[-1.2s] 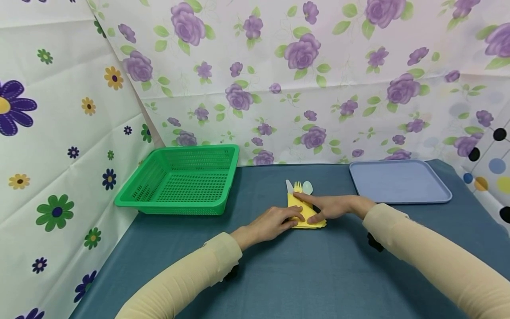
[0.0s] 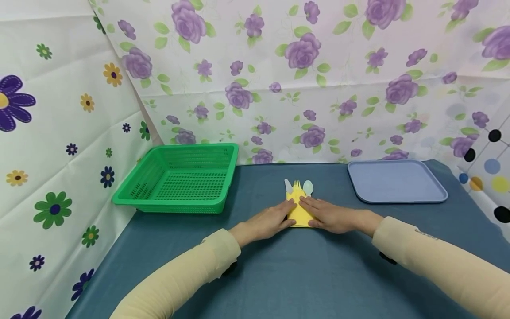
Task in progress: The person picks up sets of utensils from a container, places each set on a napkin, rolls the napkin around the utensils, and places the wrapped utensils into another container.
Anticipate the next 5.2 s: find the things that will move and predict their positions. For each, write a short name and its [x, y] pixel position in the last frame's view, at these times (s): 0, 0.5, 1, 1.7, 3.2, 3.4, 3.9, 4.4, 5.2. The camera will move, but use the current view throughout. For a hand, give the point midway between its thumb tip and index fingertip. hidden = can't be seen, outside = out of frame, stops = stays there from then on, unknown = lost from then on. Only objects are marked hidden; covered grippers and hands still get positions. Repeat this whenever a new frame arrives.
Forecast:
left hand: [293, 211] [291, 210] [291, 210] [294, 217] [285, 233] [285, 234] [289, 216] [282, 196] [288, 211]

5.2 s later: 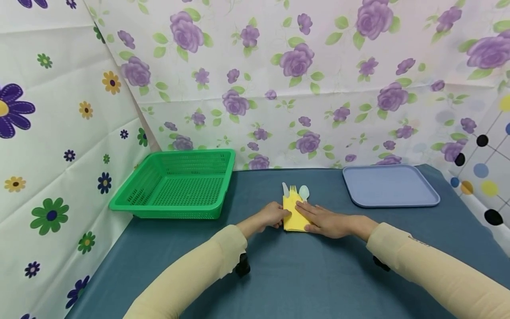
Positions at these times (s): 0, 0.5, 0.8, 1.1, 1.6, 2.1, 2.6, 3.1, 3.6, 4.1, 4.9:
yellow napkin bundle with plastic utensils: [296, 211] [297, 210] [297, 210] [297, 210] [297, 209] [297, 203] [296, 196] [295, 192] [294, 190] [295, 188] [294, 183]
left hand: [285, 215] [286, 215] [291, 213] [294, 214] [295, 212] [293, 202] [292, 194] [295, 193] [294, 192] [294, 191] [293, 188]

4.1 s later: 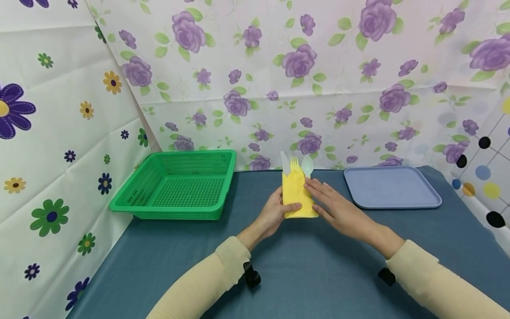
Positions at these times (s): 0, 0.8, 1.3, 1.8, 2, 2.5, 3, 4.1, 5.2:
yellow napkin bundle with plastic utensils: [296, 190] [296, 185] [295, 183] [293, 179] [292, 180] [296, 181] [297, 183] [297, 186] [295, 181]

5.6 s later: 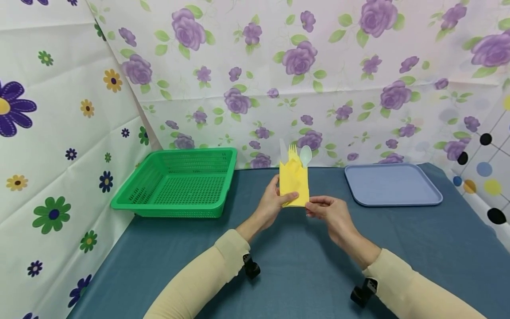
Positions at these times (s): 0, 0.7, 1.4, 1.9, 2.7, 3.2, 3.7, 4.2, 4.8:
yellow napkin bundle with plastic utensils: [294, 179] [297, 182] [297, 181] [297, 180] [286, 176] [277, 172] [264, 170] [251, 166] [242, 166]
left hand: [292, 183] [293, 186] [291, 189] [294, 187] [284, 184] [275, 180] [262, 178] [250, 174] [241, 174]
right hand: [303, 201] [303, 200] [304, 200] [304, 199] [294, 195] [284, 192] [270, 190] [258, 186] [249, 186]

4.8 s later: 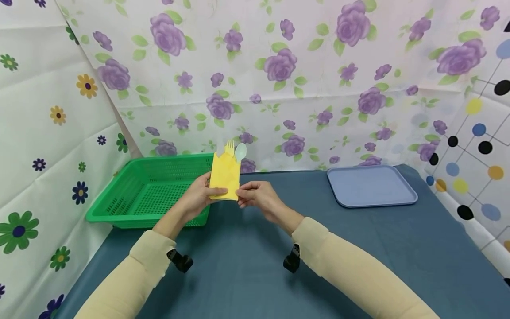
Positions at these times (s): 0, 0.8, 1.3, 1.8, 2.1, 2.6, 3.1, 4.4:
yellow napkin bundle with plastic utensils: [226, 172] [211, 174] [207, 176] [202, 176] [202, 178] [200, 177] [196, 177] [191, 185]
left hand: [225, 180] [211, 183] [207, 184] [202, 185] [201, 185] [199, 184] [195, 184] [191, 192]
right hand: [233, 192] [218, 193] [214, 194] [208, 195] [208, 195] [212, 192] [212, 190] [204, 194]

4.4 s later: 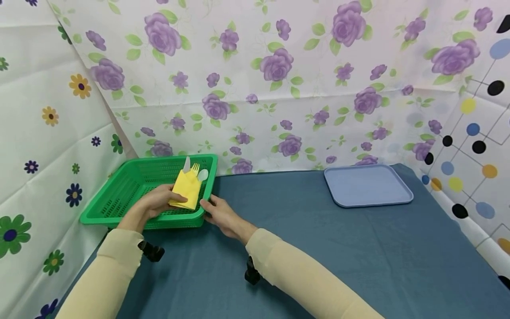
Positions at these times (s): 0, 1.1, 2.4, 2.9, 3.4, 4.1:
yellow napkin bundle with plastic utensils: [187, 186] [193, 195] hidden hidden [193, 200] [194, 199]
left hand: [187, 193] [193, 205] unknown

